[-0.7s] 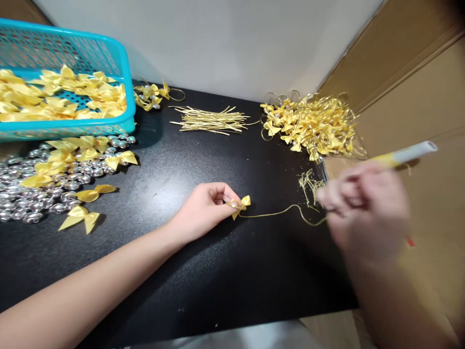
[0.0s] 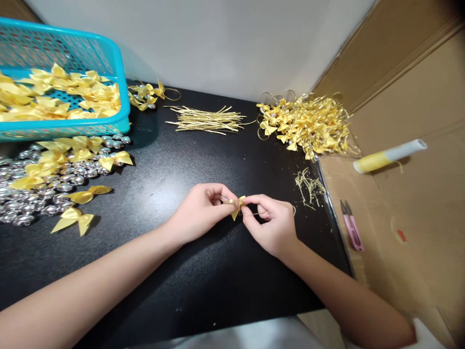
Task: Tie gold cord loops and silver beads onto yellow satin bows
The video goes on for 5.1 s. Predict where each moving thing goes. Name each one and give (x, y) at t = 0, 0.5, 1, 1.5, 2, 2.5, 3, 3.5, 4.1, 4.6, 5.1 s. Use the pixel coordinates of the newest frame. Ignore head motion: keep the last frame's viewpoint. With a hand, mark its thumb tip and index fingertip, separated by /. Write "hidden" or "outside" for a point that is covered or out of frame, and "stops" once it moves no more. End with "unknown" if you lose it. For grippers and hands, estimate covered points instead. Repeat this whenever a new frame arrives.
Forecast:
yellow satin bow with silver bead: (238, 206) (239, 206) (239, 207) (240, 204) (241, 204) (240, 201) (229, 190) (229, 191) (238, 199) (240, 204) (242, 207)
thin gold cord: (256, 213) (254, 214) (254, 210) (253, 210) (251, 212) (247, 208) (283, 203) (275, 222) (265, 210) (244, 220) (247, 207)
left hand: (242, 206)/(237, 209) (244, 208)/(239, 211) (244, 207)/(239, 210) (246, 208)/(238, 212) (247, 207)/(237, 210) (243, 201)/(234, 199) (234, 189)/(229, 188) (232, 187)/(238, 184) (241, 202)/(242, 195) (240, 208)/(238, 210) (246, 207)/(235, 204)
right hand: (245, 206)/(242, 204) (247, 205)/(243, 208) (246, 205)/(245, 205) (249, 204)/(244, 205) (251, 205)/(247, 211) (255, 202)/(256, 207) unknown

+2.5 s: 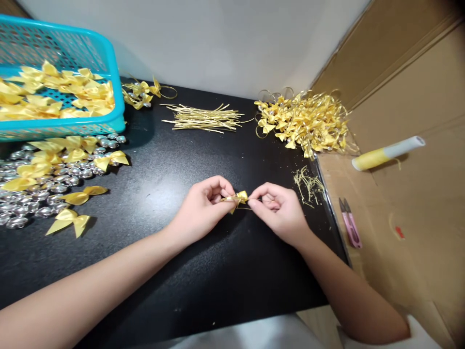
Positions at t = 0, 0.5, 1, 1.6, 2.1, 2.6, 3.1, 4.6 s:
yellow satin bow with silver bead: (238, 200) (227, 189) (227, 190) (236, 199) (238, 203) (240, 206) (239, 199) (231, 194)
thin gold cord: (246, 207) (281, 202) (274, 220) (263, 209) (242, 219) (245, 206) (258, 212) (248, 197)
left hand: (241, 200)/(232, 198) (232, 188)/(226, 188) (230, 186)/(236, 183) (239, 201)/(240, 194) (238, 208)/(236, 210) (244, 207)/(233, 204) (243, 199)/(233, 199) (239, 208)/(252, 198)

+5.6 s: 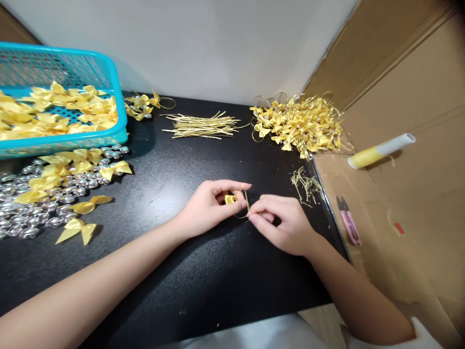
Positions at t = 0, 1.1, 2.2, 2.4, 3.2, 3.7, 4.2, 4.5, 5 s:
yellow satin bow with silver bead: (230, 200) (237, 217) (240, 213) (239, 211) (235, 214) stops
thin gold cord: (246, 204) (258, 200) (247, 198) (248, 194) (254, 192) (246, 200) (243, 205) (244, 204) (243, 210)
left hand: (251, 207)/(254, 190) (254, 230)/(250, 234) (252, 212)/(254, 194) (250, 208)/(252, 197) (242, 200)/(242, 202) (244, 196)/(241, 208) (245, 206)/(242, 215) (245, 209)/(241, 214) (235, 210)/(230, 215)
right hand: (253, 213)/(254, 222) (271, 183)/(269, 188) (251, 203)/(241, 200) (252, 206)/(241, 196) (251, 204)/(243, 203) (250, 202)/(247, 205) (243, 207)/(242, 208) (244, 206)/(245, 214) (251, 214)/(254, 219)

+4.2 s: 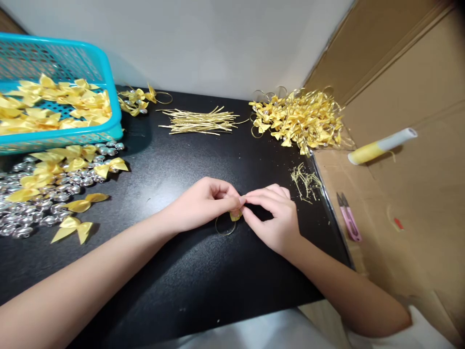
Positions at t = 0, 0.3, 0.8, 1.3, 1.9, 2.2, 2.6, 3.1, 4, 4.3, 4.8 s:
yellow satin bow with silver bead: (235, 213) (235, 214) (236, 212) (239, 205) (241, 204) (241, 206) (237, 205) (245, 201) (242, 204) (239, 193) (227, 192)
thin gold cord: (243, 202) (243, 201) (243, 207) (255, 209) (261, 208) (264, 210) (267, 215) (266, 207) (259, 182) (265, 176) (260, 187)
left hand: (245, 203)/(241, 212) (244, 206)/(240, 211) (235, 207)/(229, 212) (234, 205)/(229, 205) (234, 207)/(239, 207) (232, 207)/(232, 212) (231, 204)/(231, 209) (234, 205)/(239, 209) (234, 201)/(234, 208) (231, 197)/(230, 203) (224, 190)/(224, 197)
right hand: (243, 204)/(242, 205) (243, 203)/(245, 211) (250, 211)/(254, 216) (265, 206)/(271, 209) (283, 204)/(284, 206) (284, 206)/(283, 208) (292, 227)/(303, 230) (302, 222)/(283, 207) (272, 196)/(267, 160) (301, 175)/(286, 155) (292, 184)/(292, 197)

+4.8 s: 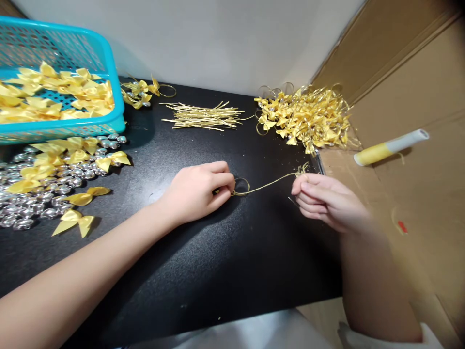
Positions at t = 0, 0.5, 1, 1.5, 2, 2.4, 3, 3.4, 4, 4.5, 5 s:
thin gold cord: (265, 185) (253, 193) (239, 189) (239, 191) (238, 188) (240, 187) (241, 187) (241, 187) (241, 186) stops
left hand: (228, 188)/(227, 194) (227, 182)/(230, 182) (226, 180)/(231, 184) (237, 181)/(243, 178) (236, 180)/(240, 179) (237, 181)/(238, 185) (240, 183)/(238, 187) (238, 184)/(237, 188) (242, 182)/(238, 184) (232, 177)/(233, 177) (242, 184)/(237, 168)
right hand: (299, 184)/(298, 196) (257, 192)/(260, 184) (240, 191)/(241, 194) (241, 190)/(242, 195) (243, 187)/(245, 192) (243, 184)/(245, 189) (243, 182)/(245, 187) (243, 182)/(245, 186) (243, 180)/(244, 185) stops

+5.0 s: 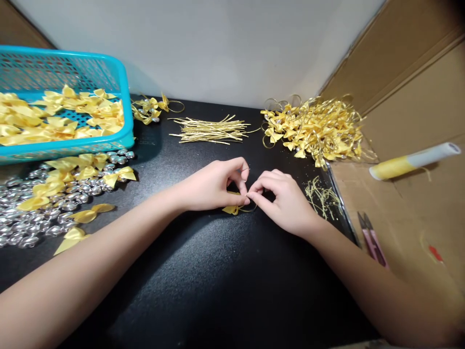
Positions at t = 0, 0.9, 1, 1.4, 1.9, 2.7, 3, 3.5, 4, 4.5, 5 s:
yellow satin bow with silver bead: (232, 207) (227, 207) (227, 207) (226, 210) (222, 210) (223, 204) stops
thin gold cord: (248, 201) (247, 195) (248, 195) (239, 203) (239, 199) (241, 200) (239, 201) (238, 199) (238, 198) (240, 196) (244, 194)
left hand: (248, 202)/(243, 185) (235, 199)/(239, 192) (236, 199)/(239, 192) (238, 200)/(236, 187) (232, 200)/(234, 191) (221, 185)/(225, 178) (235, 204)/(238, 201) (231, 202)/(229, 206) (228, 202)/(226, 205) stops
right hand: (249, 194)/(250, 200) (256, 192)/(257, 198) (254, 193)/(254, 196) (239, 200)/(237, 199) (244, 196)/(242, 199) (247, 201)/(248, 205) (245, 200)/(246, 205) (245, 198)/(246, 204) (247, 197)/(249, 203) (253, 193)/(255, 199) (258, 192)/(262, 198)

